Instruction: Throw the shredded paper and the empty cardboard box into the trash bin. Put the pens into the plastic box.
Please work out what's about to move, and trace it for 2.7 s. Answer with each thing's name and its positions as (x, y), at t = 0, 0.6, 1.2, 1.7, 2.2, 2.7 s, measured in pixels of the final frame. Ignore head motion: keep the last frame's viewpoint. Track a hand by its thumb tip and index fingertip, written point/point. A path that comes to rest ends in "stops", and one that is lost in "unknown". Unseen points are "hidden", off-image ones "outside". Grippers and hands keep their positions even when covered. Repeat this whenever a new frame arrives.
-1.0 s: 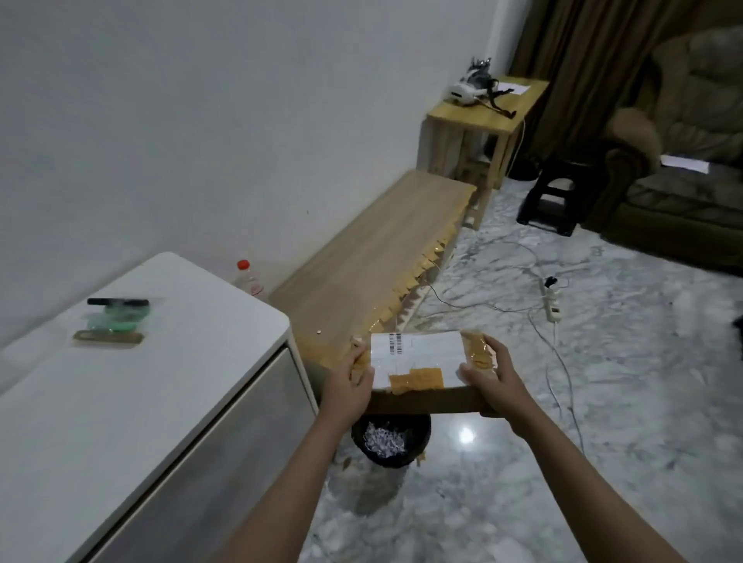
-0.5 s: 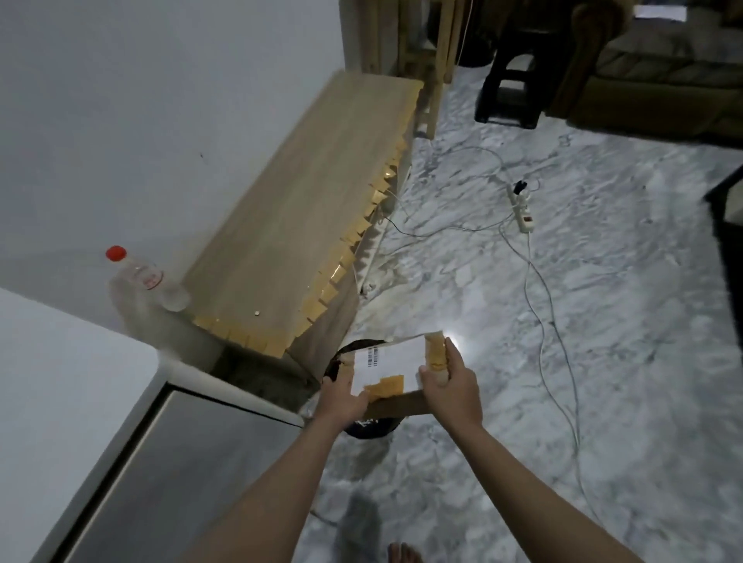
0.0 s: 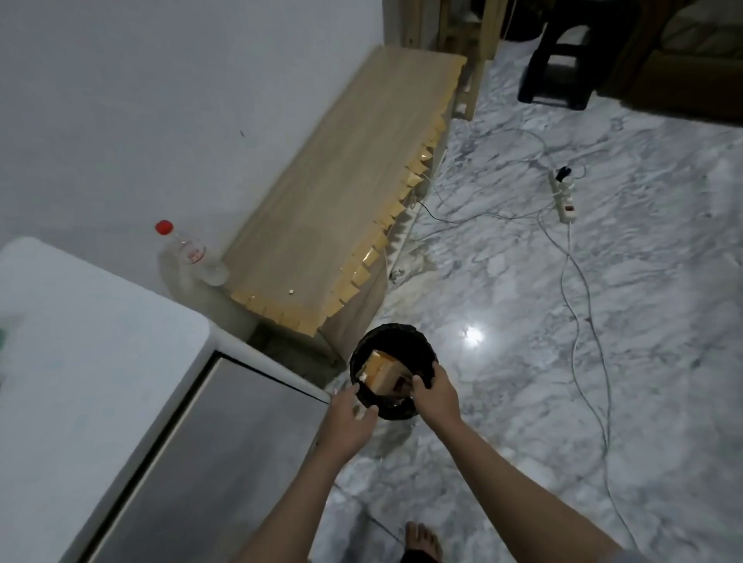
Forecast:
left hand: (381, 403)/(364, 379) outside outside outside outside outside
right hand: (415, 373)/(431, 360) (60, 403)/(45, 382) outside outside outside outside

